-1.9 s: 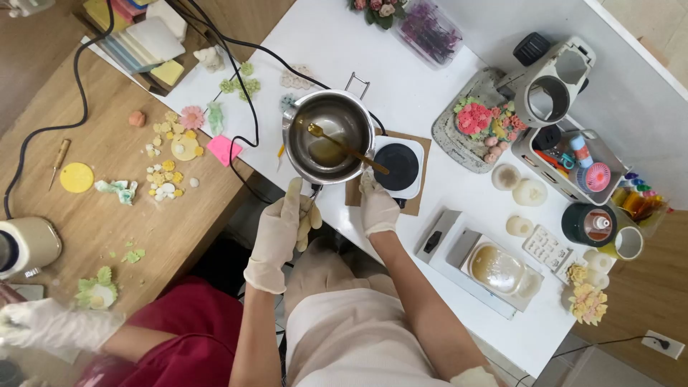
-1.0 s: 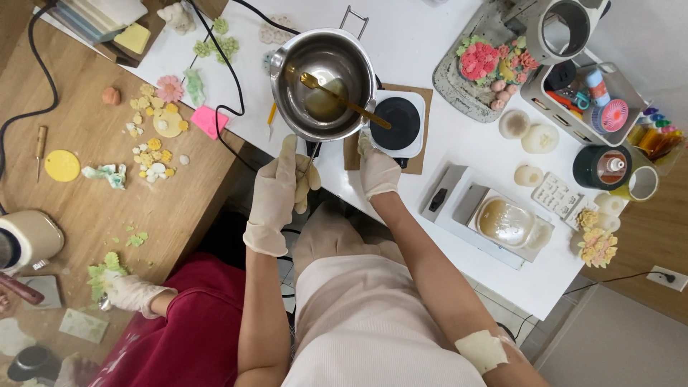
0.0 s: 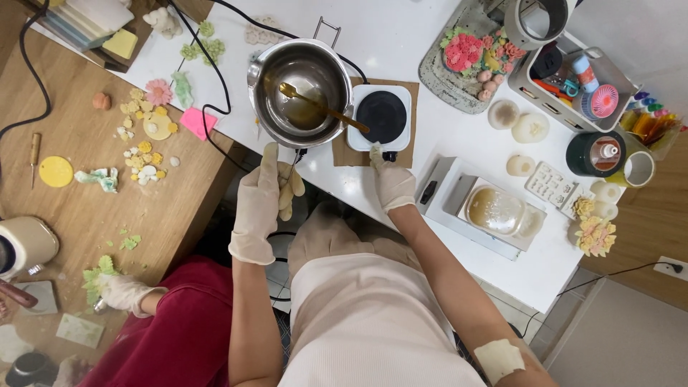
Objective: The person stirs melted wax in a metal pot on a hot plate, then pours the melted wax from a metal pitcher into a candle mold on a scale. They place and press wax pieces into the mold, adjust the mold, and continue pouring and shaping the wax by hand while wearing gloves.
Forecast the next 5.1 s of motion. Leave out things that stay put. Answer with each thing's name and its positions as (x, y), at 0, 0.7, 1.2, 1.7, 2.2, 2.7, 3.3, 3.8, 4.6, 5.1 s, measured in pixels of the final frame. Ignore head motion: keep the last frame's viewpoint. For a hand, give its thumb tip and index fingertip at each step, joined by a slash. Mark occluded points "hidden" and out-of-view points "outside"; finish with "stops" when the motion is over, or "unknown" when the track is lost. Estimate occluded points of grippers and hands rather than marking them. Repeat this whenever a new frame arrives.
steel melting pot with wire handle and gold spoon: (301, 94) (296, 101) (274, 107) (263, 112) (271, 115) (271, 118) (269, 117) (276, 112) (293, 106) (297, 107)
crumpled white tissue: (375, 149) (420, 119) (400, 79) (374, 80) (368, 86) (357, 110) hidden hidden (387, 76) (383, 71)
left hand: (269, 146)/(296, 186) (265, 156)/(292, 195) (256, 168)/(290, 203) (253, 175)/(288, 206) (258, 175)/(292, 203) (259, 177)/(294, 208) (259, 176)/(293, 205) (261, 172)/(296, 208) (266, 164)/(296, 199) (269, 162)/(299, 200)
right hand: (377, 164)/(375, 153) (424, 128)/(419, 115) (410, 82)/(399, 79) (383, 83)/(374, 85) (380, 80)/(373, 84) (364, 105)/(362, 110) (364, 78)/(367, 79) (365, 143)/(363, 142) (391, 81)/(382, 81) (395, 76)/(388, 80)

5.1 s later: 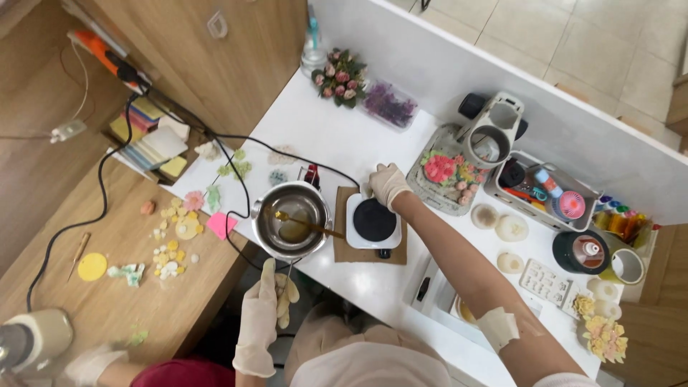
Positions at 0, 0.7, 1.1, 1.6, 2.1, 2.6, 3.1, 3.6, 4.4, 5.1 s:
steel melting pot with wire handle and gold spoon: (290, 220) (359, 211) (369, 224) (360, 220) stops
crumpled white tissue: (368, 187) (409, 196) (439, 202) (516, 220) (522, 209) (429, 243) (382, 253) (344, 227) (309, 177) (294, 168)
left hand: (268, 262)/(291, 296) (333, 237)/(346, 269) (343, 251)/(358, 280) (340, 248)/(357, 276) (320, 247)/(314, 246) (378, 267)/(383, 251) (380, 264)/(378, 238) (338, 229)/(345, 212) (307, 169)/(316, 160) (287, 165)/(295, 159)
right hand: (378, 191)/(372, 194) (399, 209)/(396, 209) (443, 212)/(441, 202) (517, 235)/(522, 221) (543, 232)/(526, 212) (459, 247)/(437, 233) (400, 258)/(400, 244) (351, 230)/(354, 220) (336, 243)/(337, 232) (322, 228)/(321, 221)

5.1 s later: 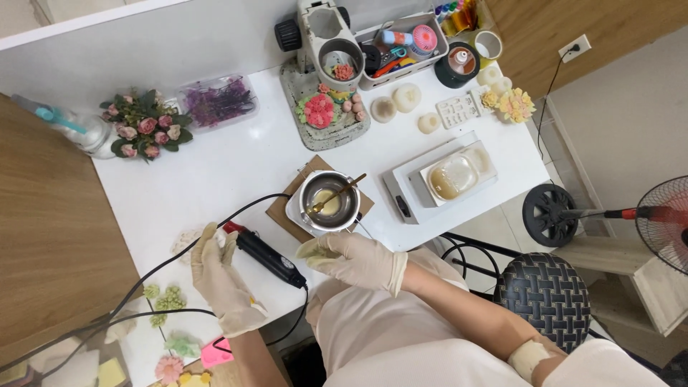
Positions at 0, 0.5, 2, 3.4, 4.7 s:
crumpled white tissue: (220, 239) (263, 238) (452, 210) (366, 248) (316, 127)
left hand: (211, 243)/(211, 231) (271, 233)/(248, 219) (448, 211)/(436, 199) (379, 271)/(329, 243) (320, 317)/(298, 312)
right hand: (313, 265)/(303, 256) (350, 265)/(336, 254) (491, 199)/(465, 194) (362, 234)/(352, 238) (307, 128)/(311, 127)

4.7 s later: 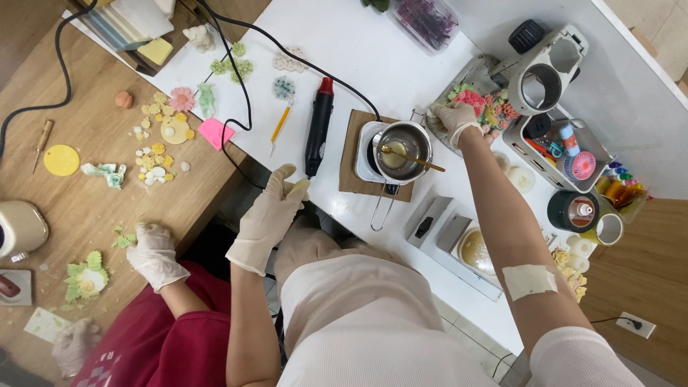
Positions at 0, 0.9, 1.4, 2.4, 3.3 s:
crumpled white tissue: (437, 111) (471, 48) stops
left hand: (305, 186)/(292, 170) (331, 188)/(324, 184) (411, 196)/(370, 196) (400, 272)/(387, 268) (440, 289)/(413, 284)
right hand: (432, 104)/(434, 109) (465, 119)/(460, 119) (430, 177)/(448, 167) (534, 286)/(523, 279) (543, 339)/(541, 333)

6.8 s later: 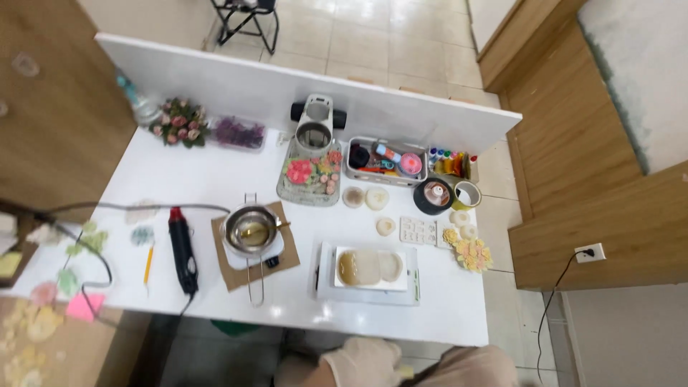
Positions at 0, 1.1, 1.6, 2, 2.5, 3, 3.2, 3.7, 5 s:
left hand: (390, 367)/(375, 360) (439, 354)/(420, 333) (443, 379)/(447, 374) outside (363, 329)/(341, 330) (345, 327)/(331, 303) (348, 327)/(335, 303) (346, 321)/(330, 293) (293, 293)/(274, 276)

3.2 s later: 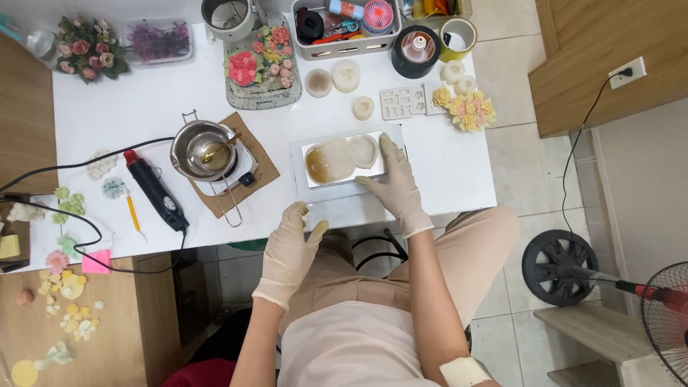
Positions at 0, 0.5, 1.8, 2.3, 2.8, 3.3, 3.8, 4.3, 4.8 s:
steel melting pot with wire handle and gold spoon: (204, 151) (204, 151) (204, 151) (210, 149) (202, 153) (272, 156) (260, 157) (185, 162) (185, 155)
left hand: (322, 226)/(302, 205) (321, 220)/(298, 196) (258, 204)/(233, 191) (212, 190)/(249, 185) (208, 191)/(239, 213) (269, 211)/(283, 246) (254, 207)/(275, 236) (193, 197)/(226, 210) (195, 190)/(226, 202)
right hand: (358, 182)/(386, 135) (358, 178)/(385, 134) (382, 164)/(389, 123) (348, 154)/(346, 117) (363, 179)/(363, 144) (330, 204)/(348, 149) (350, 211)/(371, 160) (396, 200)/(411, 168) (398, 197)/(410, 166)

